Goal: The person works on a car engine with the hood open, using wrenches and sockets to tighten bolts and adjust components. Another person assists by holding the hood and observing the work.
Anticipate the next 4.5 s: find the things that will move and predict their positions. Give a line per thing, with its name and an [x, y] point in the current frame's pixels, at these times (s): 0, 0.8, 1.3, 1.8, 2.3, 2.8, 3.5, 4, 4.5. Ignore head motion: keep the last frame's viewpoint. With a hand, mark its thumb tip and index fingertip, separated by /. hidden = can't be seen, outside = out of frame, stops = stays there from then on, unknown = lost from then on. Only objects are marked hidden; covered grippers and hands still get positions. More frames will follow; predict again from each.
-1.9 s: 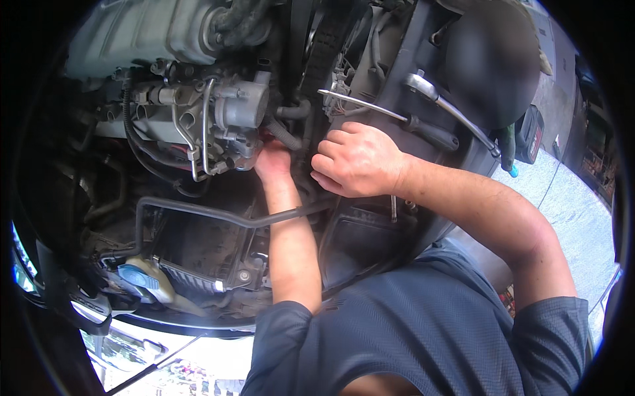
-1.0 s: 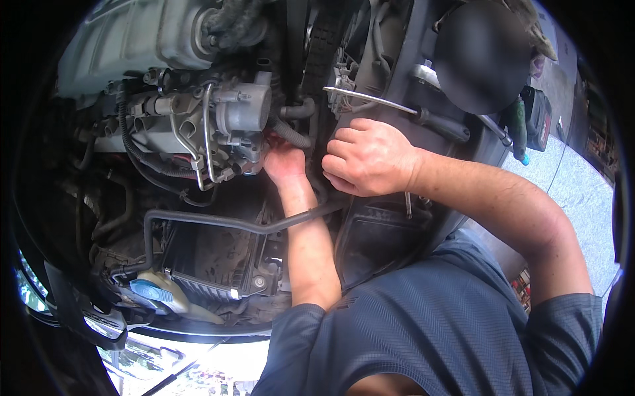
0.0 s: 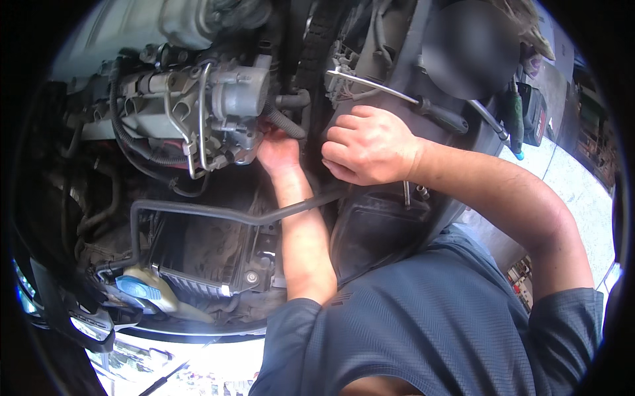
left hand: [250, 122]/[257, 113] [243, 128]/[251, 120] [247, 125]/[256, 110] [247, 119]/[259, 108] [266, 118]/[266, 111] [273, 113]/[269, 112] [275, 105]/[273, 105] [253, 125]/[254, 115] [240, 158]/[251, 143]
right hand: [334, 161]/[348, 154] [334, 169]/[345, 159] [337, 160]/[348, 154] [339, 153]/[343, 150] [340, 152]/[345, 150] [339, 150]/[342, 149] [340, 139]/[343, 137] [334, 134]/[341, 131] [323, 139]/[332, 133]

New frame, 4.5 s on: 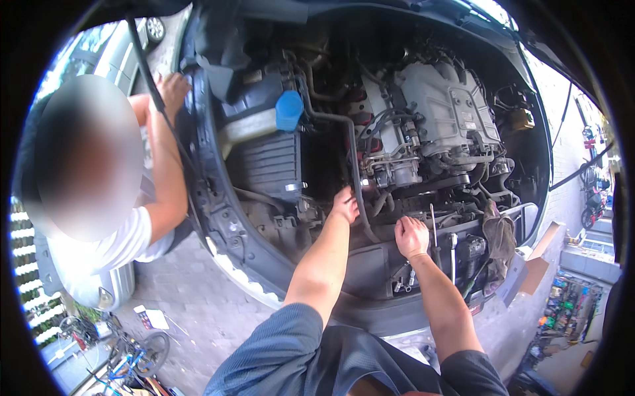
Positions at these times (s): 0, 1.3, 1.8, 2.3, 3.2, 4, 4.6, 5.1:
gray-brown rag: [499, 241] [499, 241] [499, 241] [499, 241] [544, 264] [514, 284] [495, 276] [495, 276]
left hand: [347, 183]/[353, 188] [330, 259]/[329, 245] [331, 258]/[328, 243] [339, 259]/[332, 248] [327, 256]/[322, 244] [329, 256]/[325, 242] [328, 255]/[324, 245] [328, 257]/[325, 248]
right hand: [397, 221]/[400, 224] [394, 301]/[398, 293] [398, 310]/[405, 298] [496, 269]/[506, 261] [550, 281]/[554, 275] [524, 310]/[527, 303] [462, 263]/[482, 251] [461, 265]/[475, 248]

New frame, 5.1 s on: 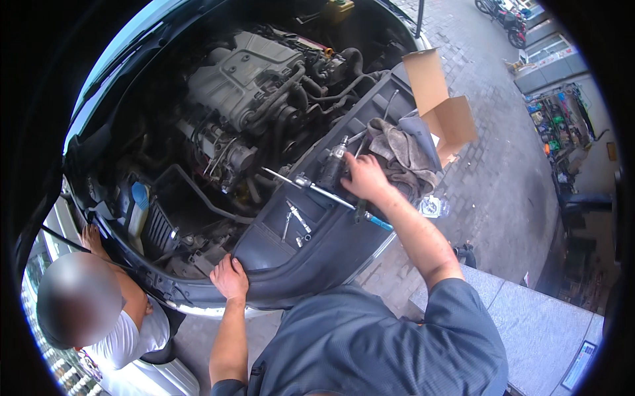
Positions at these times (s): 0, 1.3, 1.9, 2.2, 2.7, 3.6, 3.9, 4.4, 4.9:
long silver open-end wrench: hidden hidden [371, 118] [381, 114] [360, 138] [311, 197] [311, 218] [309, 215] [298, 213]
shorter silver combination wrench: hidden hidden hidden hidden hidden hidden [319, 202] [305, 211] [272, 211]
left hand: [234, 261]/[229, 255] [237, 259]/[231, 255] [239, 259]/[232, 256] [239, 258]/[232, 255] [236, 258]/[227, 251] [215, 239]/[215, 234] [214, 209]/[220, 208] [224, 185]/[222, 182] [225, 183]/[225, 182]
right hand: [347, 180]/[348, 153] [378, 123]/[377, 121] [380, 117]/[382, 115] [380, 114]/[376, 106] [354, 192]/[355, 184] [326, 227]/[325, 218] [331, 219]/[336, 216] [316, 226]/[317, 221] [283, 225]/[287, 220]

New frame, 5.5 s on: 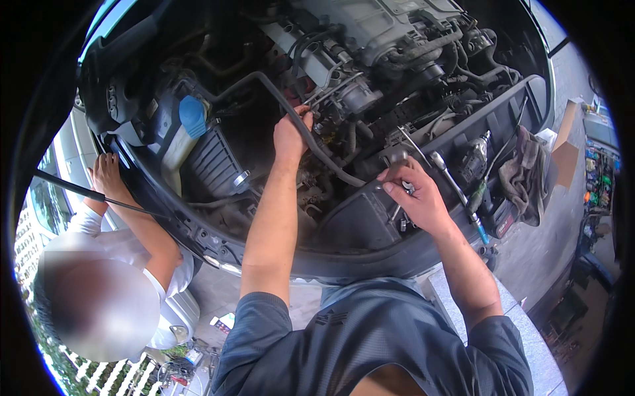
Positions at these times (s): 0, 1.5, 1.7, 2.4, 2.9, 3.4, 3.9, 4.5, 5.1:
shorter silver combination wrench: [395, 168] [325, 129] [329, 122] [319, 128] [328, 135] [342, 119] [341, 124] [336, 125] [334, 128]
left hand: [311, 114]/[307, 111] [311, 107]/[303, 113] [313, 108]/[304, 112] [311, 108]/[306, 116] [293, 127]/[281, 109] [321, 157]/[318, 153] [340, 185]/[334, 180] [344, 177]/[336, 175] [315, 112]/[333, 129]
right hand: [390, 182]/[385, 176] [331, 132]/[328, 141] [332, 121]/[329, 128] [318, 140]/[314, 152] [329, 144]/[326, 149] [346, 115]/[349, 122] [339, 124]/[345, 129] [336, 123]/[338, 132] [321, 134]/[320, 142]

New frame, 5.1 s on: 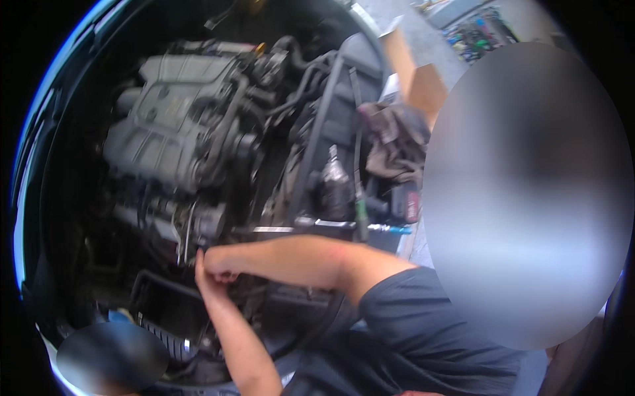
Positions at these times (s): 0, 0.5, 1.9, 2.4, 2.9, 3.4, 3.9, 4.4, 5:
shorter silver combination wrench: [214, 260] [214, 264] [220, 270] [213, 265] [237, 282] [276, 285] [216, 260] [210, 247] [219, 255]
left hand: [196, 249]/[219, 252] [211, 257]/[203, 249] [208, 249]/[209, 245] [204, 254]/[205, 248] [197, 256]/[194, 250] [196, 252]/[194, 251] [201, 261]/[203, 255] [205, 252]/[205, 249] [221, 240]/[216, 250]
right hand: [212, 266]/[216, 273] [211, 263]/[222, 269] [212, 265]/[219, 275] [212, 267]/[220, 273] [245, 287]/[255, 295] [285, 290]/[295, 300] [221, 260]/[228, 258] [214, 248]/[223, 244] [220, 255]/[228, 255]

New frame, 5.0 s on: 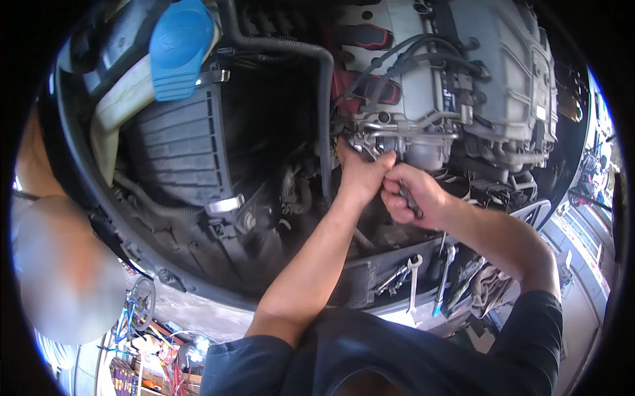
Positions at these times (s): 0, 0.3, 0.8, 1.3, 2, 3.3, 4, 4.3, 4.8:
shorter silver combination wrench: [387, 172] [389, 167] [385, 166] [371, 166] [378, 292] [385, 278] stops
left hand: [389, 154]/[348, 135] [392, 160]/[342, 139] [392, 162]/[341, 135] [383, 151]/[343, 135] [337, 112]/[337, 106] [358, 121]/[352, 111] [361, 129]/[355, 107] [364, 121]/[362, 109] [355, 122]/[353, 103]
right hand: [387, 173]/[398, 189] [395, 162]/[403, 194] [395, 161]/[400, 194] [377, 166]/[384, 199] [382, 323]/[384, 324] [388, 281]/[395, 271] [372, 118]/[367, 108] [375, 125]/[369, 109] [381, 148]/[381, 123]

